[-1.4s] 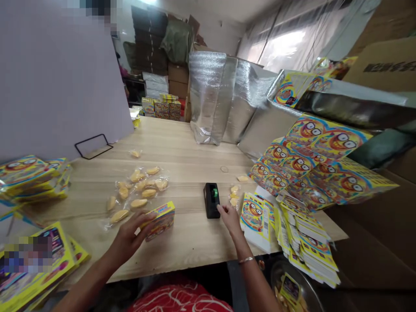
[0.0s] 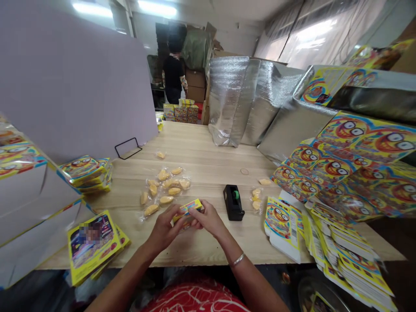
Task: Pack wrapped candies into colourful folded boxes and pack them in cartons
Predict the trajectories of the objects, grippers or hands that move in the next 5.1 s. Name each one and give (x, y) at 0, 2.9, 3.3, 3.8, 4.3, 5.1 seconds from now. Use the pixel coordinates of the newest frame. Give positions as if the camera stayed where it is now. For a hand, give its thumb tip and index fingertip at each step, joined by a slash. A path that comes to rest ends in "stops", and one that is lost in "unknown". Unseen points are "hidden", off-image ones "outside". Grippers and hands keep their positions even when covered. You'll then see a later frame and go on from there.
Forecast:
yellow printed candy box: (187, 214) (87, 244) stops
yellow printed candy box: (281, 223) (221, 212) (191, 240) (184, 250) (185, 260) (185, 270)
left hand: (185, 215)/(184, 217) (178, 224)/(176, 210) (189, 239)/(192, 229) (180, 241)/(187, 224) (173, 234)/(163, 216) (180, 219)/(180, 214)
right hand: (188, 209)/(192, 206) (241, 216)/(239, 203) (195, 229)/(198, 221) (190, 213)/(192, 207) (190, 223)/(188, 221) (193, 218)/(194, 220)

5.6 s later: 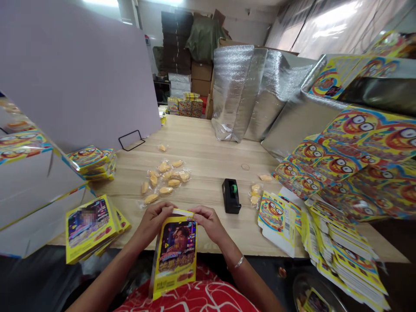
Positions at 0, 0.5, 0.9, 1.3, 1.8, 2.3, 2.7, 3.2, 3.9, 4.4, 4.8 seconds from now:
yellow printed candy box: (176, 253) (183, 243) (187, 212) (189, 211) (189, 212) (169, 245) (174, 232) (174, 218) stops
wrapped yellow candy: (166, 190) (166, 190) (166, 190) (166, 190) (166, 190) (166, 190) (182, 200) (196, 218) (194, 216) hidden hidden
wrapped yellow candy: (174, 183) (174, 183) (174, 183) (174, 183) (174, 183) (175, 182) (188, 196) (201, 209) (195, 207) hidden hidden
wrapped yellow candy: (184, 177) (184, 177) (184, 177) (184, 177) (184, 177) (184, 177) (184, 177) (184, 177) (184, 177) (183, 176) (203, 205)
left hand: (176, 209)/(178, 215) (174, 212)/(178, 206) (177, 211)/(178, 208) (183, 208)/(185, 207) (182, 211)/(187, 210) (142, 248)/(158, 237) (161, 250)/(164, 226) (162, 230)/(164, 214) (161, 229)/(164, 213) stops
right hand: (194, 217)/(189, 215) (220, 206)/(217, 203) (239, 202)/(237, 205) (221, 212)/(219, 215) (189, 205)/(192, 203) (179, 191)/(175, 192) (187, 204)/(185, 202) (198, 224)/(194, 220) (197, 231)/(193, 216) (186, 180)/(184, 177) (208, 211)/(202, 209)

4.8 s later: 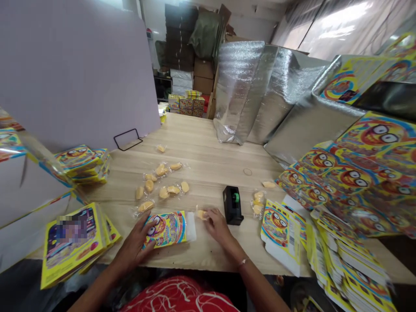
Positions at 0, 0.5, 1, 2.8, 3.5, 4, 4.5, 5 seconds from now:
yellow printed candy box: (166, 229) (166, 229) (166, 228) (175, 231) (177, 227) (180, 235) (189, 252) (186, 220)
wrapped yellow candy: (202, 214) (193, 231) (193, 231) hidden hidden hidden hidden hidden
wrapped yellow candy: (185, 186) (185, 186) (209, 206) (213, 209) stops
wrapped yellow candy: (174, 190) (174, 190) (199, 204) hidden hidden hidden hidden hidden
right hand: (207, 222)/(201, 220) (190, 199)/(188, 191) (212, 210)/(209, 203) (187, 237)/(177, 229) (196, 228)/(190, 222) (192, 231)/(190, 229) (217, 241)/(211, 233) (240, 213)/(239, 216)

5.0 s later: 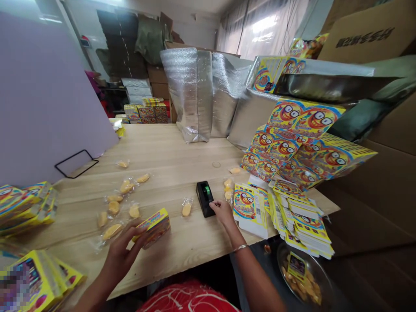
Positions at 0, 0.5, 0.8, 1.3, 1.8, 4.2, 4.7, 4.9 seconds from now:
yellow printed candy box: (153, 228) (154, 226) (152, 228) (153, 226) (141, 242) outside outside outside
yellow printed candy box: (249, 207) (249, 207) (249, 207) (249, 207) (249, 207) (210, 200) (118, 298) (118, 295)
left hand: (144, 236)/(146, 232) (144, 231)/(145, 231) (144, 232)/(146, 232) (145, 234)/(143, 223) (120, 252)/(104, 242) (47, 306)/(38, 285) (134, 260)/(140, 249) (138, 273)/(143, 259)
right hand: (210, 203)/(211, 207) (190, 221)/(190, 224) (149, 216)/(156, 212) (159, 226)/(160, 209) (155, 237)/(151, 241) (217, 199)/(220, 197) (143, 249)/(138, 237) (134, 266)/(143, 258)

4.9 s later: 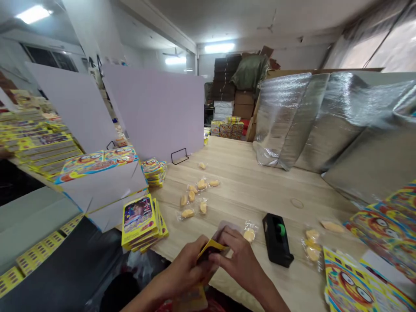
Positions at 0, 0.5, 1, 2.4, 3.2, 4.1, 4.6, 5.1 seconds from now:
yellow printed candy box: (203, 269) (207, 262) (211, 280) (222, 295) (217, 234) (221, 232) (207, 246) (200, 242)
wrapped yellow candy: (249, 234) (249, 234) (249, 234) (249, 234) (249, 234) (249, 234) (248, 233) (222, 245)
left hand: (214, 263)/(217, 254) (206, 246)/(213, 231) (204, 235)/(204, 229) (223, 259)/(229, 256) (210, 230)/(212, 226) (222, 235)/(221, 224) (203, 272)/(203, 247) (186, 260)/(196, 236)
right hand: (210, 255)/(217, 254) (216, 225)/(217, 215) (225, 237)/(224, 246) (243, 260)/(239, 258) (284, 267)/(282, 271) (223, 239)/(229, 224) (248, 236)/(247, 230) (222, 240)/(216, 240)

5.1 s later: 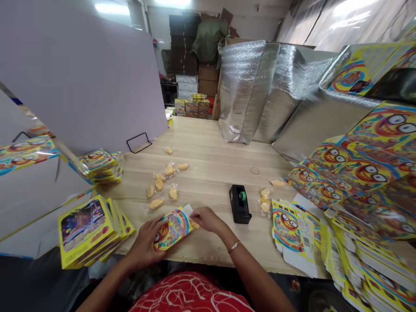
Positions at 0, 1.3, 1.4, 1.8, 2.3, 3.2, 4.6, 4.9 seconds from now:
yellow printed candy box: (173, 228) (174, 231) (170, 233) (173, 231) (174, 231) hidden (175, 229) (172, 248)
wrapped yellow candy: (156, 204) (156, 204) (161, 201) (171, 196) (196, 228) hidden hidden hidden
wrapped yellow candy: (150, 191) (150, 191) (155, 190) (164, 190) stops
right hand: (194, 219)/(189, 221) (170, 204)/(166, 194) unknown

